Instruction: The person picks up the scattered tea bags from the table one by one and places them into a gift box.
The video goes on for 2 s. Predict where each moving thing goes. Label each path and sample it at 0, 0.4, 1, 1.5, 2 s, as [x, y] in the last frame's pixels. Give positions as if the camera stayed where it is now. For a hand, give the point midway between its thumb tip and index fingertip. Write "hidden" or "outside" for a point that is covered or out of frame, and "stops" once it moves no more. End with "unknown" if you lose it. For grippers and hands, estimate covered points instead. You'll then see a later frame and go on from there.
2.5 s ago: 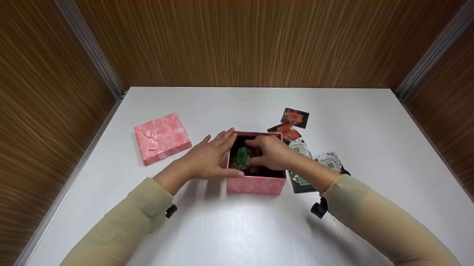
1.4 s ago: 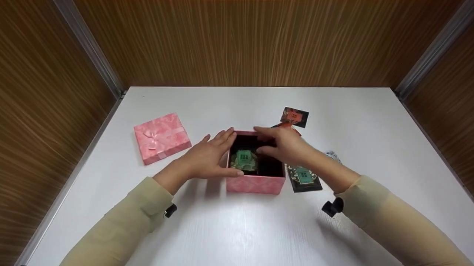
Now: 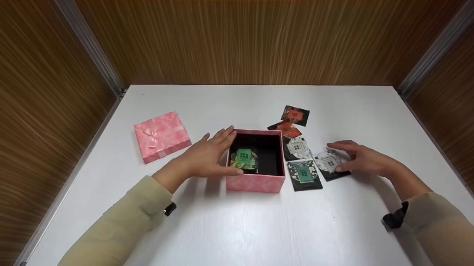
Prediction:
white and black tea bag: [331, 165] [331, 164] [334, 154] [337, 150] [331, 133]
right hand: [334, 155] [333, 158] [338, 149] [342, 138] [339, 130]

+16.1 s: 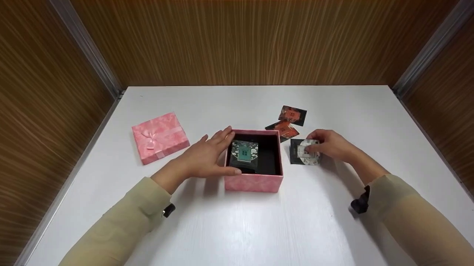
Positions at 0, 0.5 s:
right hand: [309, 144] [323, 143]

